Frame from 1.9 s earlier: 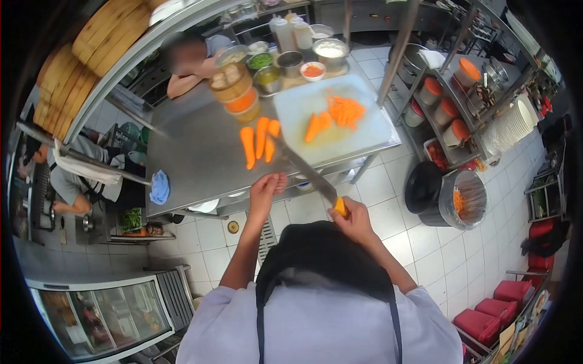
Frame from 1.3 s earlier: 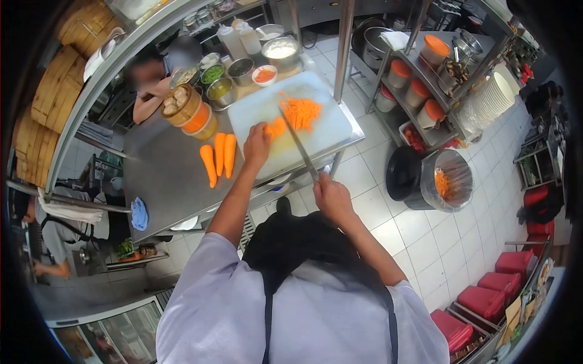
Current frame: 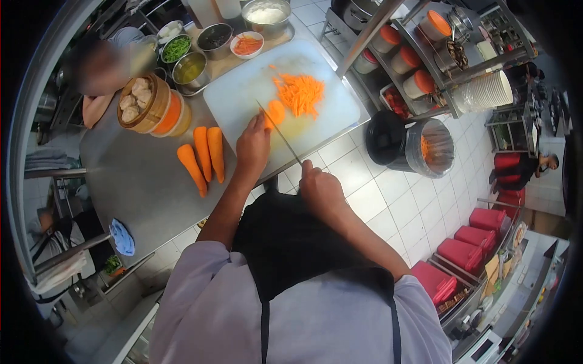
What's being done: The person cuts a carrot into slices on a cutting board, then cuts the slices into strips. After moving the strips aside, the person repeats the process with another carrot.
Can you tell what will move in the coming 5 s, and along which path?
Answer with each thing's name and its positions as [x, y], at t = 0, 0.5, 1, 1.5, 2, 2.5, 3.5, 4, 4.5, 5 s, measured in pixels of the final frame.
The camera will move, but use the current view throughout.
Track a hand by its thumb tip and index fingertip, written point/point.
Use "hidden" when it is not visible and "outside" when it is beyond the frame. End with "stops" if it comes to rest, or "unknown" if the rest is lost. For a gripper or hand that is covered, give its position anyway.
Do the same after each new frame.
kitchen knife with yellow handle: [285, 141] [280, 132] [277, 121] [287, 137] [288, 141] [280, 132] [261, 109] [278, 131] [276, 128] [264, 114]
right hand: [309, 181]/[311, 176] [301, 167]/[303, 164] [299, 156]/[301, 152] [311, 178]/[315, 172] [314, 181]/[315, 175] [305, 169]/[306, 165] [283, 140]/[285, 136] [303, 165]/[305, 159] [301, 163]/[303, 158] [289, 144]/[290, 141]

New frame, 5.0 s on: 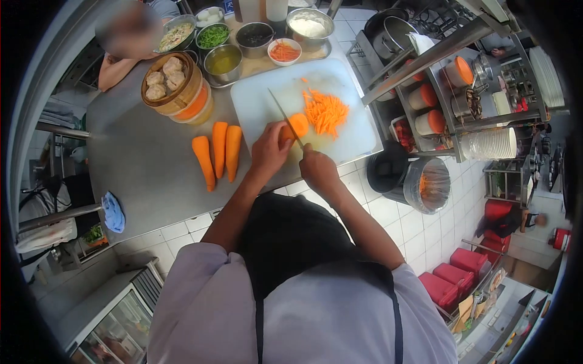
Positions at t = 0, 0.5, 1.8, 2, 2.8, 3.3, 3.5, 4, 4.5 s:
kitchen knife with yellow handle: [291, 126] [287, 124] [295, 140] [293, 137] [300, 142] [306, 134] [312, 144] [302, 144] [304, 152]
peeled carrot piece: [286, 134] [293, 128] [291, 142] [287, 142] [284, 147] [287, 140] stops
left hand: [289, 141]/[285, 124] [292, 142]/[292, 128] [286, 147]/[286, 131] [287, 145]/[288, 139] [283, 158]/[278, 144] [288, 148]/[282, 134] [291, 148]/[286, 131] stops
right hand: [308, 160]/[309, 157] [296, 155]/[296, 151] [308, 165]/[310, 157] [309, 169]/[312, 161] [306, 165]/[311, 158] [317, 172]/[323, 169] [324, 181]/[330, 179] [320, 181]/[323, 179] [322, 188]/[324, 183]

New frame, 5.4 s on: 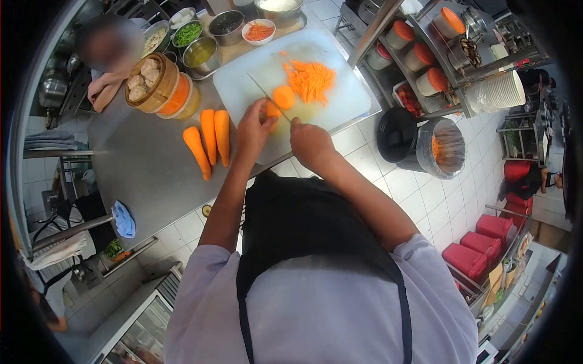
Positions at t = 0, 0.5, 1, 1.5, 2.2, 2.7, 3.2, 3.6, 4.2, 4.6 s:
kitchen knife with yellow handle: [276, 106] [271, 101] [280, 109] [277, 103] [299, 122] [294, 125] [280, 108] [273, 101] [287, 112] [288, 117]
right hand: [300, 139]/[300, 133] [295, 133]/[296, 128] [303, 144]/[304, 139] [299, 134]/[299, 128] [324, 157]/[324, 152] [322, 160]/[322, 155] [305, 142]/[306, 138] [297, 132]/[298, 128] [311, 144]/[313, 140] [315, 150]/[315, 146]

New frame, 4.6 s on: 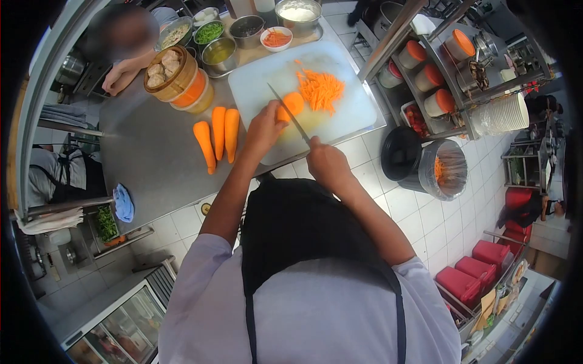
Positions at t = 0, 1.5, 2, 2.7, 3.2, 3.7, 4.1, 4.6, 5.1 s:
kitchen knife with yellow handle: [295, 121] [298, 123] [297, 126] [283, 114] [287, 113] [288, 116] [285, 111] [288, 111] [325, 120]
right hand: [318, 155]/[318, 151] [321, 155]/[323, 152] [319, 162]/[321, 157] [307, 146]/[308, 143] [312, 149]/[312, 144] [311, 150]/[311, 148] [306, 143]/[306, 140] [309, 143]/[311, 141] [337, 161]/[342, 158]

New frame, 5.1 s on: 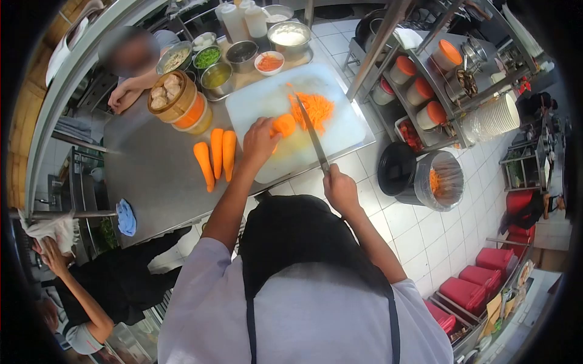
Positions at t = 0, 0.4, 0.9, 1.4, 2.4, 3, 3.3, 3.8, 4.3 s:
kitchen knife with yellow handle: [314, 139] [326, 154] [322, 163] [316, 161] [313, 161] [312, 151] [307, 148] [304, 143] [299, 131]
peeled carrot piece: [275, 130] [273, 138] [270, 148] stops
left hand: [279, 134]/[274, 119] [285, 129]/[280, 117] [291, 134]/[291, 118] [286, 138]/[286, 118] [289, 135]/[292, 128] [283, 128]/[285, 125] [284, 126]/[286, 123] [288, 127]/[291, 120] [284, 125]/[288, 119]
right hand: [326, 176]/[331, 174] [335, 189]/[341, 187] [332, 195]/[337, 194] [332, 194]/[335, 191] [329, 193]/[331, 187] [331, 187]/[332, 183] [323, 182]/[324, 177] [313, 174]/[315, 174] [306, 163]/[309, 161]

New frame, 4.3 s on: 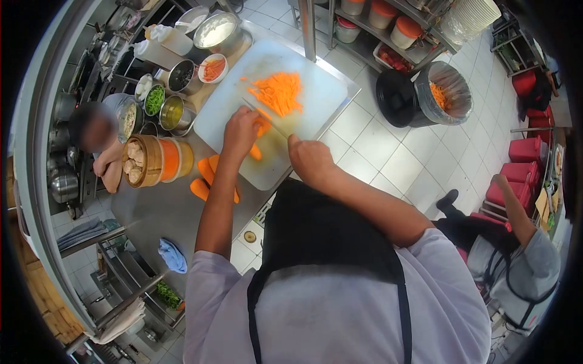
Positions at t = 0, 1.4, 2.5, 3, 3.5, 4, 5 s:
kitchen knife with yellow handle: [273, 125] [256, 109] [268, 120] [268, 120] [269, 120] [269, 121] [253, 119]
right hand: [298, 153]/[299, 150] [279, 138]/[282, 134] [290, 159]/[289, 147] unknown

